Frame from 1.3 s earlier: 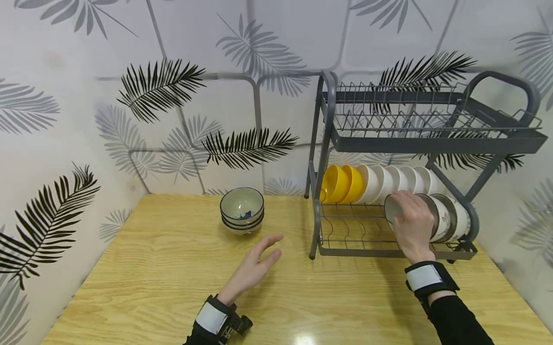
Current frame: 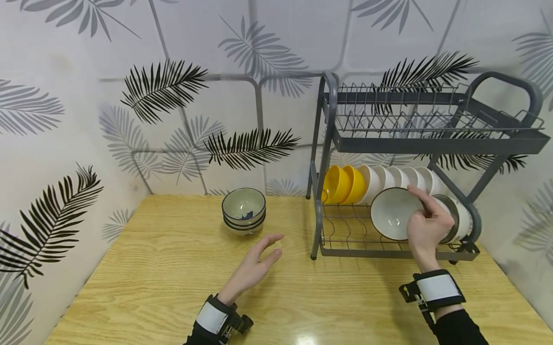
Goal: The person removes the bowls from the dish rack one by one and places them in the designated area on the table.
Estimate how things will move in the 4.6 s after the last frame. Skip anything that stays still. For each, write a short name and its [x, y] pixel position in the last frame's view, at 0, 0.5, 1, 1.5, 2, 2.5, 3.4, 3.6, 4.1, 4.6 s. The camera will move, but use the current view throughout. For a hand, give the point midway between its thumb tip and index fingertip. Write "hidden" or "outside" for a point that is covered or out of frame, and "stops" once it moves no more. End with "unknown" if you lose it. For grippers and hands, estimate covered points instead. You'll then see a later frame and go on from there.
white bowl with dark rim: [397, 214] [378, 228] [364, 232] [346, 246] [328, 261] [312, 273] [309, 269] [308, 265] [290, 243] [257, 216]
left hand: [283, 237] [283, 236] [286, 233] [300, 242] [321, 281] [316, 295] [311, 296] [311, 290] [295, 265] [271, 236]
right hand: [408, 196] [384, 208] [364, 211] [343, 221] [323, 233] [307, 240] [306, 232] [307, 227] [317, 219] [316, 219]

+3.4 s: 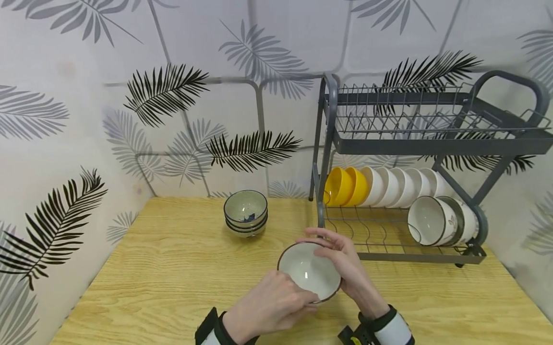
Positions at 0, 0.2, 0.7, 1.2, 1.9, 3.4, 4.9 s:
white bowl with dark rim: [309, 272] [309, 267] [290, 246] [258, 219] [208, 203] [196, 221] [194, 222]
left hand: [312, 299] [312, 293] [296, 268] [272, 238] [230, 216] [220, 227] [253, 220]
right hand: [307, 234] [308, 229] [318, 221] [317, 221] [319, 221] [322, 219] [364, 208]

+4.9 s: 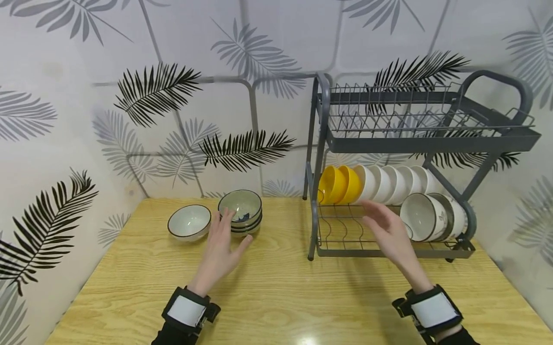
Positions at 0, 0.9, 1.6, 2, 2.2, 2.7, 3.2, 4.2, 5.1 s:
white floral bowl with brown rim: [423, 217] [423, 217] [423, 217] [423, 217] [423, 217] [422, 217] [422, 216] [421, 213] [411, 210]
left hand: [247, 219] [269, 227] [274, 227] stops
right hand: [358, 206] [376, 204] [393, 200] [398, 199] [400, 199] [405, 198] [406, 199] [412, 196] [418, 192]

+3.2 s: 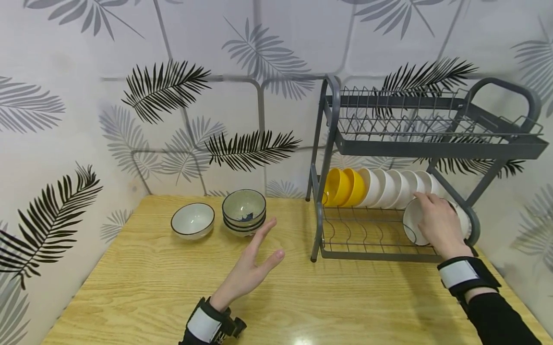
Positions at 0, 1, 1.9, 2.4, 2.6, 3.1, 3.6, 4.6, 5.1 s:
white floral bowl with brown rim: [427, 220] [426, 217] [416, 214] [406, 220] [402, 223] [383, 234] [370, 238] [350, 248] [339, 255]
right hand: [411, 203] [417, 201] [423, 196] unknown

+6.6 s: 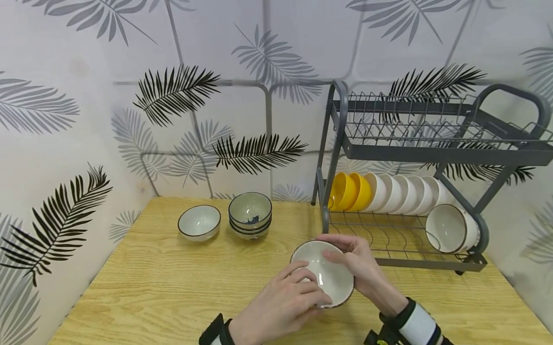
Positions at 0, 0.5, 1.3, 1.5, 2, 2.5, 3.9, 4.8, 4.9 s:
white floral bowl with brown rim: [322, 273] [322, 275] [318, 274] [318, 275] [315, 274] [310, 268] [271, 235] [242, 220] [239, 219]
left hand: [324, 298] [323, 300] [318, 301] [317, 300] [315, 296] [311, 289] [280, 254] [255, 234] [253, 232]
right hand: [317, 238] [317, 239] [315, 241] [315, 240] [318, 240] [326, 237] [346, 242] stops

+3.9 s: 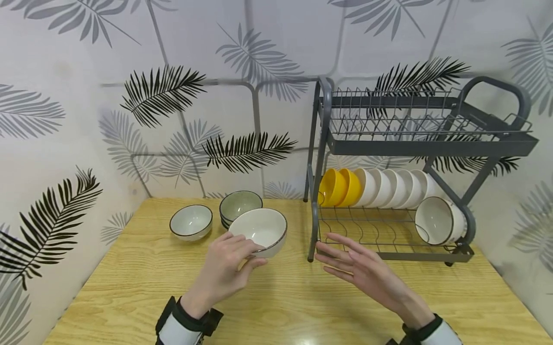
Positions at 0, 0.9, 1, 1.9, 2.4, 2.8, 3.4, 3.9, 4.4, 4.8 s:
white floral bowl with brown rim: [257, 232] [229, 218] [227, 218] [191, 211] [189, 214] stops
left hand: [268, 251] [244, 232] [242, 230] [213, 218] [211, 219] [211, 223] [210, 223] [216, 223] [226, 229] [231, 235]
right hand: [334, 238] [337, 237] [338, 237] [350, 238] [354, 239] unknown

